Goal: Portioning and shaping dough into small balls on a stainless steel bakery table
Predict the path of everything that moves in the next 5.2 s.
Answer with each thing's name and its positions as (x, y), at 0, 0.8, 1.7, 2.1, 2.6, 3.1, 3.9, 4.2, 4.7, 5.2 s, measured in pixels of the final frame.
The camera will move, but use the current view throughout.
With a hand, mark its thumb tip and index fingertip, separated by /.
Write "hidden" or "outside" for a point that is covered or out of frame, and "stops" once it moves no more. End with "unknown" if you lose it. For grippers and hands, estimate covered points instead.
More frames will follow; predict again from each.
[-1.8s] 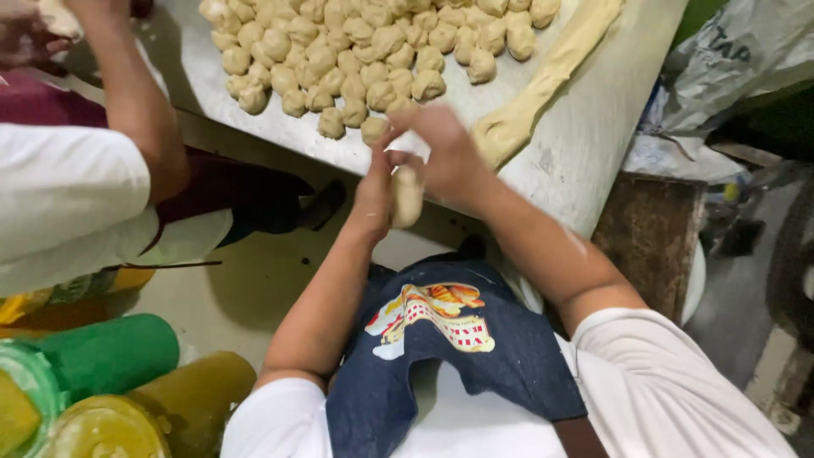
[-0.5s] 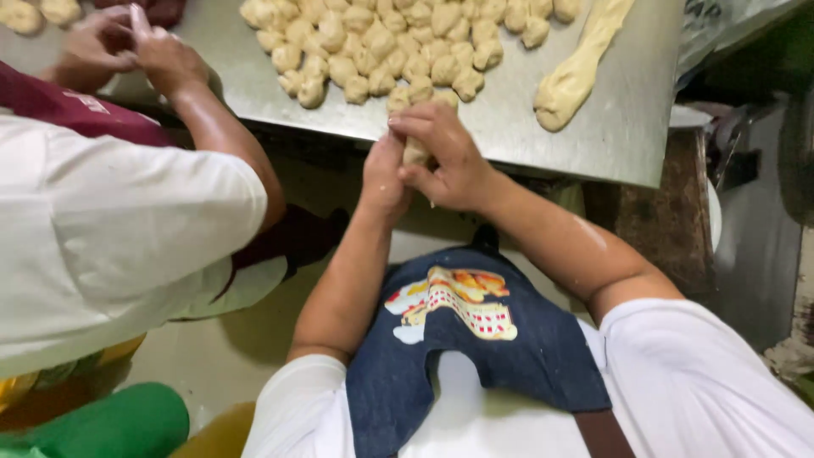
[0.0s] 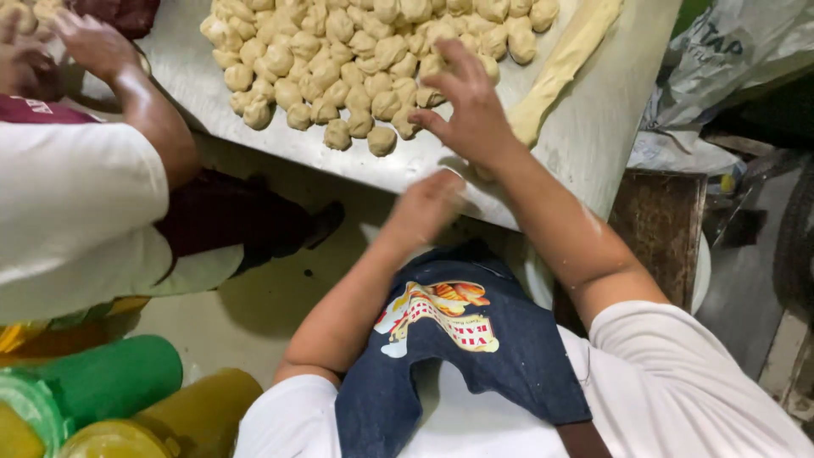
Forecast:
long rope of dough: (560, 70) (560, 70) (560, 70) (551, 85) (502, 125) (489, 164) (504, 164) (507, 163) (488, 178) (511, 182)
short piece of dough: (333, 206) (370, 205) (416, 106) hidden hidden hidden hidden hidden hidden hidden
left hand: (449, 191)/(462, 180) (371, 199)/(375, 210) (409, 101)/(403, 71) (529, 175)/(523, 107) (458, 153)/(459, 136) (436, 200)/(440, 175) (537, 167)/(529, 123) (529, 167)/(525, 126) (490, 220)/(498, 164) (498, 202)/(500, 161)
right hand: (410, 113)/(430, 79) (357, 142)/(386, 134) (641, 17)/outside outside (514, 75)/(542, 49) (563, 181)/(576, 165) outside outside (489, 175)/(492, 153) (516, 177)/(538, 141)

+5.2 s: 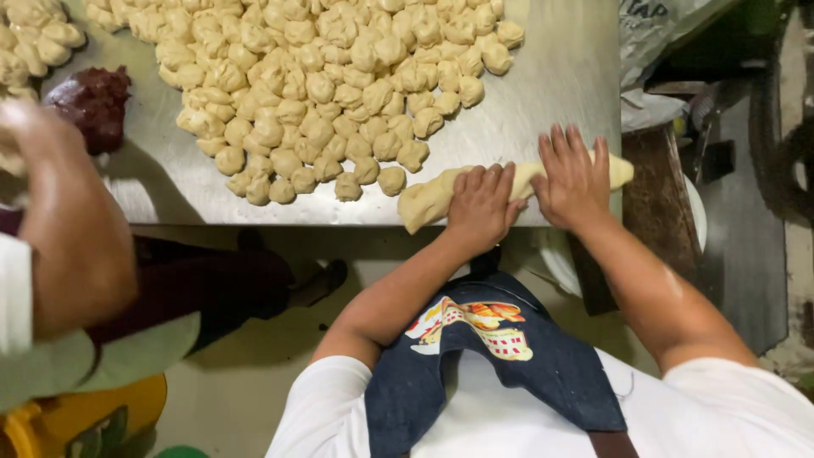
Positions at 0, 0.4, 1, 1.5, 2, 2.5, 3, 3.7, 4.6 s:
long rope of dough: (521, 181) (515, 135) (507, 161) (460, 186) (526, 167) (485, 159) (462, 191) (509, 150) (439, 188)
left hand: (525, 202)/(513, 164) (503, 148)/(495, 115) (496, 177)/(508, 160) (521, 172)/(536, 165) (527, 115)/(544, 123) (459, 99)/(471, 92) (457, 138)/(472, 141) (499, 97)/(513, 94) (441, 108)/(458, 110)
right hand: (531, 175)/(541, 137) (541, 59)/(568, 23) (597, 196)/(604, 176) (539, 184)/(535, 140) (547, 120)/(545, 106) (492, 79)/(488, 55) (444, 128)/(457, 122) (515, 103)/(506, 78) (428, 116)/(430, 92)

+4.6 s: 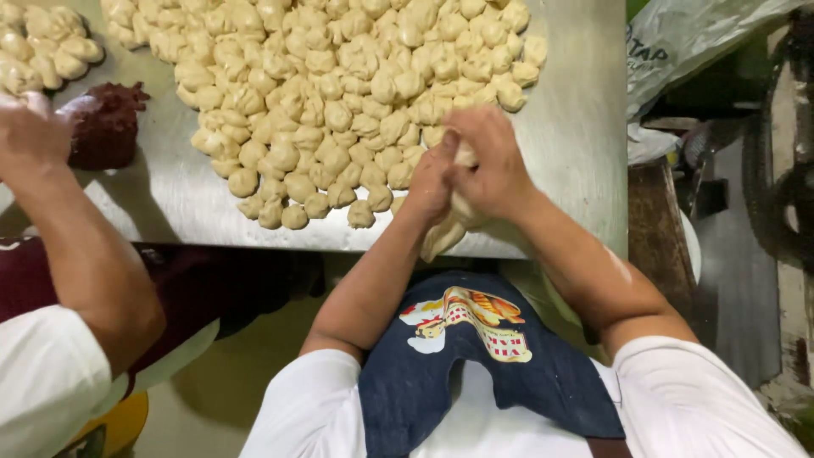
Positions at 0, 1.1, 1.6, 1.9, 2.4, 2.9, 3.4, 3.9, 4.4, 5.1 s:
long rope of dough: (454, 216) (497, 192) (438, 222) (470, 201) (510, 174) (485, 187) (444, 218) (550, 173) (496, 178) (437, 206)
left hand: (459, 138)/(475, 140) (495, 142)/(503, 128) (420, 141)/(451, 130) (467, 140)/(489, 137) (511, 132)/(497, 119) (488, 134)/(497, 134) (440, 143)/(469, 130) (564, 160)/(565, 162) (467, 135)/(482, 145) (419, 129)/(447, 112)
right hand: (451, 149)/(454, 126) (479, 114)/(491, 119) (437, 152)/(445, 163) (470, 161)/(470, 142) (501, 79)/(506, 40) (491, 124)/(499, 121) (453, 148)/(462, 158) (529, 66)/(565, 50) (500, 101)/(502, 111) (436, 165)/(446, 158)

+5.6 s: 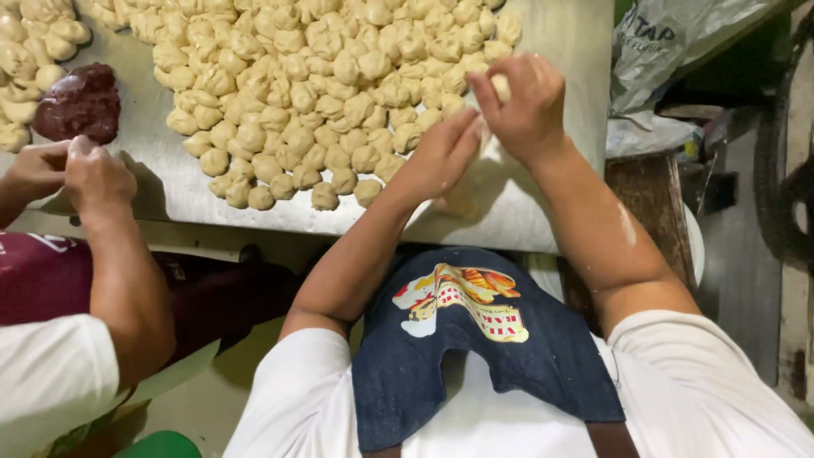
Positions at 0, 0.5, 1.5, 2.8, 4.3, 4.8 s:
long rope of dough: (464, 184) (477, 179) (442, 191) (450, 228) (466, 203) (391, 245)
left hand: (483, 143)/(487, 159) (452, 105)/(440, 93) (426, 128)/(456, 128) (447, 201)/(457, 199) (453, 166)/(446, 149) (377, 207)/(405, 235)
right hand: (469, 74)/(498, 76) (492, 132)/(485, 125) (428, 116)/(442, 119) (430, 171)/(449, 164) (487, 162)/(468, 145) (363, 259)/(372, 226)

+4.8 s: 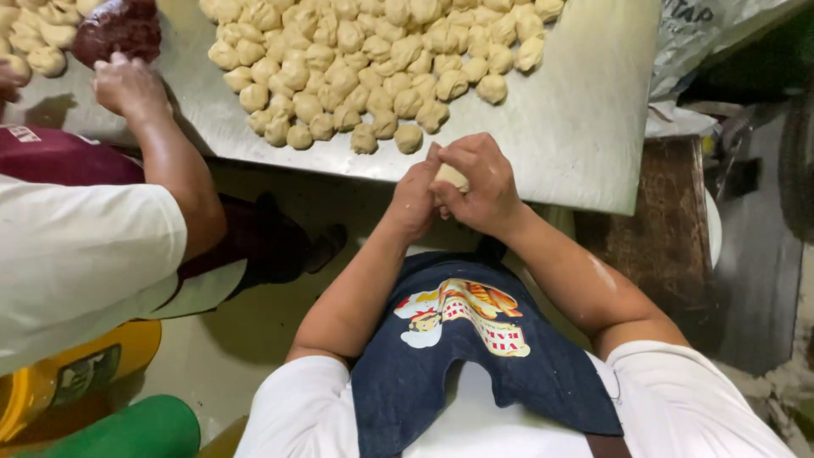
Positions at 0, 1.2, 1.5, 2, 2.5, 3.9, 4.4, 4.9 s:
long rope of dough: (450, 178) (492, 179) (501, 179) (477, 188) (394, 202) hidden hidden hidden
small dough ball: hidden hidden hidden hidden hidden (504, 150) (492, 127) (482, 130)
small dough ball: hidden hidden hidden hidden (461, 143) (438, 158) stops
left hand: (434, 144)/(459, 175) (491, 175)/(490, 167) (475, 178)/(486, 178) (467, 189)/(476, 197) (396, 204)/(405, 209) (489, 156)/(487, 153) (419, 217)/(418, 215) (333, 143)/(321, 126)
right hand: (429, 184)/(439, 152) (491, 155)/(483, 117) (507, 178)/(492, 147) (462, 178)/(461, 164) (420, 184)/(443, 139) (498, 146)/(493, 121) (468, 138)/(487, 110) (474, 152)/(485, 128)

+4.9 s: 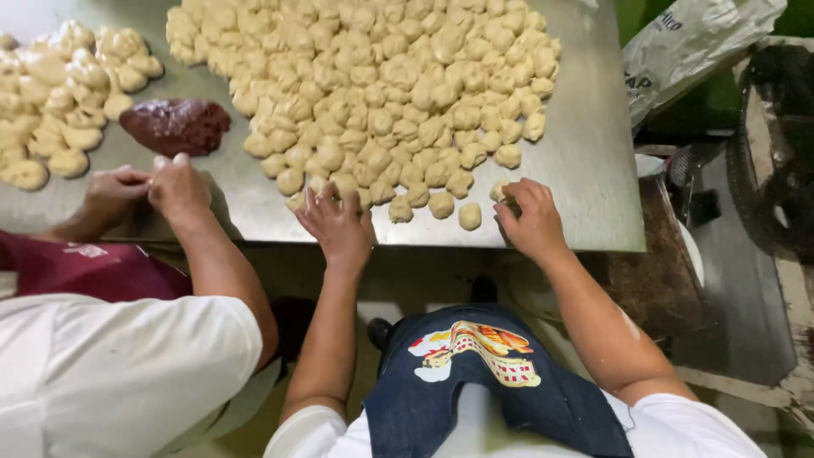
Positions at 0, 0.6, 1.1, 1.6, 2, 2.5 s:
left hand: (366, 214)/(356, 200) (380, 194)/(370, 209) (369, 204)/(362, 213) (379, 215)/(361, 218) (391, 237)/(363, 206) (350, 201)/(350, 188)
right hand: (498, 210)/(506, 189) (518, 215)/(517, 188) (513, 212)/(512, 192) (511, 196)/(520, 180) stops

